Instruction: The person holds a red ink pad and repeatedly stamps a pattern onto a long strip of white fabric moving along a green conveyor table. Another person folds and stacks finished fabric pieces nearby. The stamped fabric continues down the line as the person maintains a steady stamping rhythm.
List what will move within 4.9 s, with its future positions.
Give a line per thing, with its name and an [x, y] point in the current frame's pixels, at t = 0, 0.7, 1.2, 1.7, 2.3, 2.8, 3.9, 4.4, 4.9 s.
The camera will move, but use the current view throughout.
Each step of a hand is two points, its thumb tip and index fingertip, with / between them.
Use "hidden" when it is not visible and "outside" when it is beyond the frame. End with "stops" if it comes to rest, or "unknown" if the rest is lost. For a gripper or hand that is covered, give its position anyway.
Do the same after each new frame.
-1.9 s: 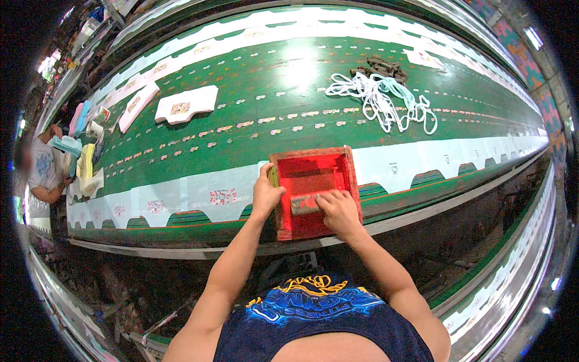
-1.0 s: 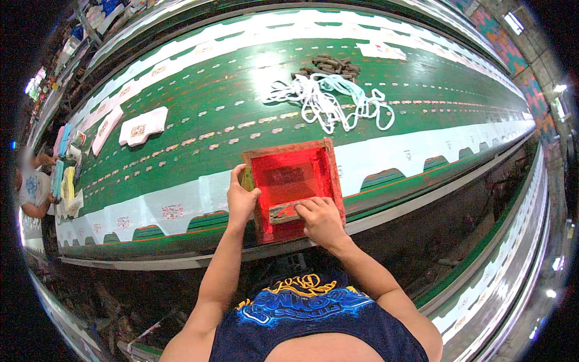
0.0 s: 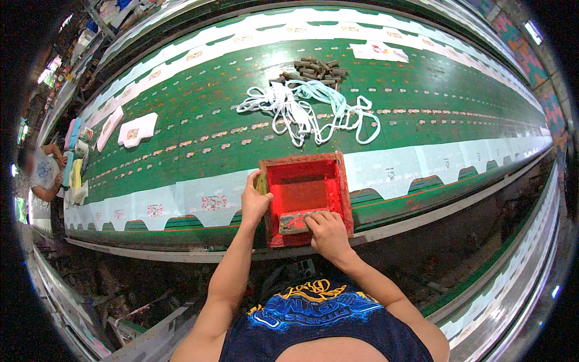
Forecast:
red wooden screen-printing frame: [306, 199] [307, 199] [307, 199] [307, 200] [306, 199] [309, 199] [245, 213] [320, 191] [386, 184]
ink-stained squeegee: [300, 222] [302, 222] [301, 221] [301, 222] [303, 216] [302, 170] [244, 242] [320, 215] [389, 201]
left hand: [270, 195]/[258, 171] [272, 194]/[259, 171] [272, 194]/[260, 171] [272, 194]/[260, 171] [272, 195]/[260, 171] [276, 193]/[261, 169] [207, 222]/[192, 199] [281, 192]/[268, 167] [356, 180]/[345, 156]
right hand: [315, 231]/[308, 220] [316, 231]/[309, 219] [314, 230]/[309, 220] [315, 230]/[309, 220] [313, 226]/[307, 214] [318, 176]/[310, 168] [257, 247]/[251, 238] [333, 222]/[328, 210] [399, 208]/[395, 198]

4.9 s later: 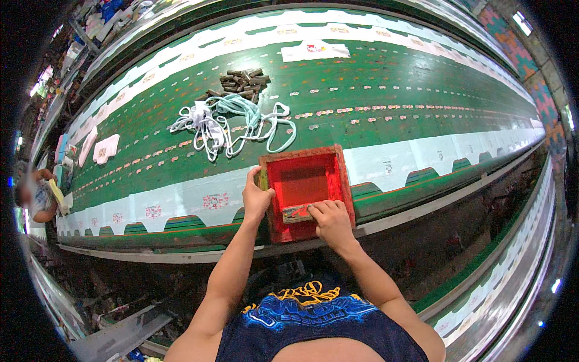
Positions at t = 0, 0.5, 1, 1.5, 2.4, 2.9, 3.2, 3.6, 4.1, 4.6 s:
red wooden screen-printing frame: [307, 194] [310, 194] [310, 194] [310, 195] [318, 192] [383, 179] stops
ink-stained squeegee: [304, 213] [307, 215] [307, 214] [308, 191] [317, 211] [389, 193] stops
left hand: [272, 190]/[260, 167] [274, 191]/[262, 168] [275, 191]/[263, 169] [277, 191]/[265, 168] [284, 188]/[272, 166] [354, 174]/[342, 152] stops
right hand: [318, 220]/[311, 209] [320, 221]/[314, 212] [320, 222]/[314, 212] [319, 201]/[313, 191] [335, 220]/[326, 207] [397, 198]/[394, 192] stops

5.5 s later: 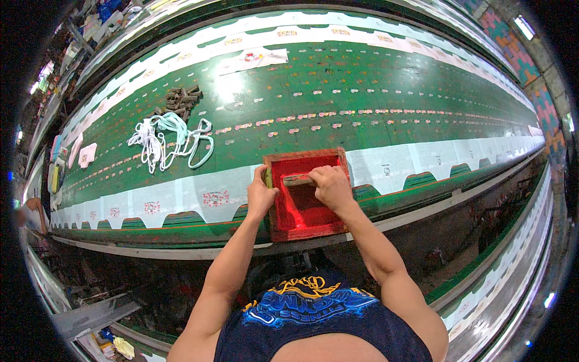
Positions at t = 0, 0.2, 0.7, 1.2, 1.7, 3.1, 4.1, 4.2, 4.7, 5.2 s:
red wooden screen-printing frame: [308, 195] [309, 196] [310, 195] [311, 195] [310, 197] [357, 179] [382, 185] stops
ink-stained squeegee: [305, 180] [305, 168] [313, 227] [316, 230] [316, 230] [367, 210] [389, 214] [389, 214] [394, 209] [392, 203]
left hand: [277, 190]/[265, 166] [279, 189]/[266, 167] [277, 189]/[265, 166] [278, 193]/[267, 167] [278, 193]/[267, 167] [324, 177]/[313, 153] [354, 181]/[342, 160] [354, 182]/[342, 160] [354, 178]/[342, 157] [353, 177]/[343, 155]
right hand: [319, 183]/[313, 177] [319, 173]/[313, 168] [323, 239]/[321, 225] [312, 184]/[322, 149] [313, 180]/[322, 144] [392, 191]/[392, 185] [411, 198]/[410, 192] [411, 199]/[410, 192] [404, 215]/[405, 204] [404, 207]/[399, 199]

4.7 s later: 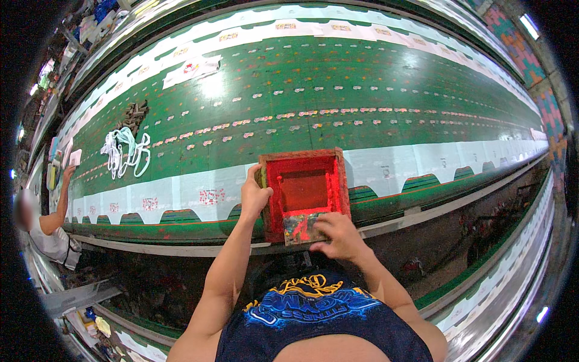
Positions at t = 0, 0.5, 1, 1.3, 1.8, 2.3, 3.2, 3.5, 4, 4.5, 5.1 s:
red wooden screen-printing frame: [304, 195] [306, 195] [305, 194] [305, 194] [305, 194] [364, 184] [379, 183] stops
ink-stained squeegee: [308, 228] [305, 220] [302, 183] [298, 170] [305, 215] [369, 203] [387, 203] [390, 177] [382, 192] [394, 155] [389, 164]
left hand: [270, 189]/[259, 166] [270, 188]/[260, 164] [272, 186]/[260, 163] [274, 187]/[262, 164] [271, 188]/[261, 163] [330, 180]/[320, 156] [351, 179]/[340, 154] [351, 179]/[340, 154] [349, 163]/[341, 154] stops
right hand: [317, 237]/[319, 224] [321, 226]/[314, 217] [313, 188]/[309, 183] [313, 173]/[306, 166] [317, 222]/[312, 214] [378, 208]/[375, 201] [397, 208]/[394, 201] [400, 179]/[396, 175] [390, 196]/[386, 190] [402, 158]/[397, 154] [395, 168]/[391, 164]

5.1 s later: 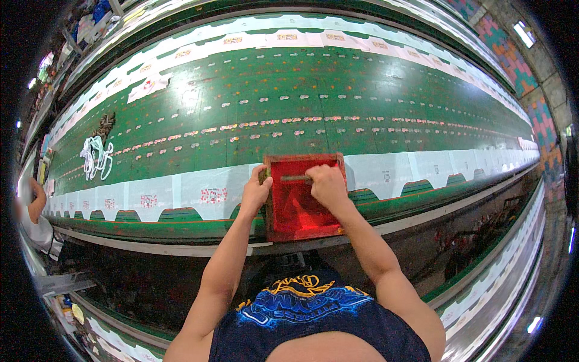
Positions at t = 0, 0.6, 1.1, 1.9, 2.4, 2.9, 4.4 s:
red wooden screen-printing frame: [306, 197] [306, 197] [256, 200] [342, 184] [381, 185] stops
ink-stained squeegee: [302, 178] [304, 218] [258, 226] [347, 204] [388, 202] [388, 203] [388, 197]
left hand: [270, 178]/[264, 166] [274, 187]/[262, 166] [217, 202]/[204, 179] [307, 179]/[296, 157] [355, 178]/[345, 157] stops
right hand: [315, 181]/[309, 178] [314, 224]/[310, 216] [266, 234]/[262, 225] [357, 212]/[352, 203] [396, 207]/[393, 199] [395, 210]/[392, 202] [395, 200]/[392, 195]

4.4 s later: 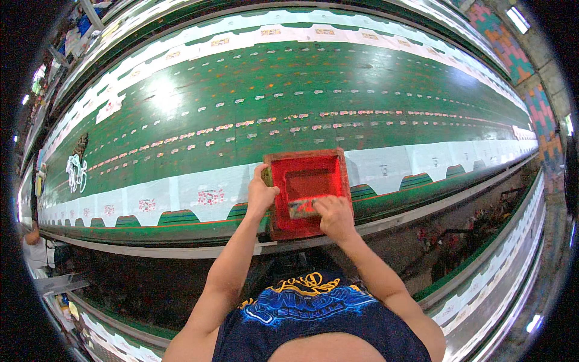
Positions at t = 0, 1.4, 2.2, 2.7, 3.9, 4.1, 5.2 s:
red wooden screen-printing frame: [308, 194] [381, 181] stops
ink-stained squeegee: [310, 207] [389, 196] [391, 203] [385, 184] [385, 185] [385, 184] [382, 164]
left hand: [276, 189]/[265, 166] [356, 176]/[344, 154] stops
right hand: [321, 211]/[317, 205] [398, 201]/[394, 194] [399, 209]/[396, 202] [393, 190]/[390, 183] [392, 190]/[389, 184] [392, 190]/[389, 184] [392, 167]/[388, 163]

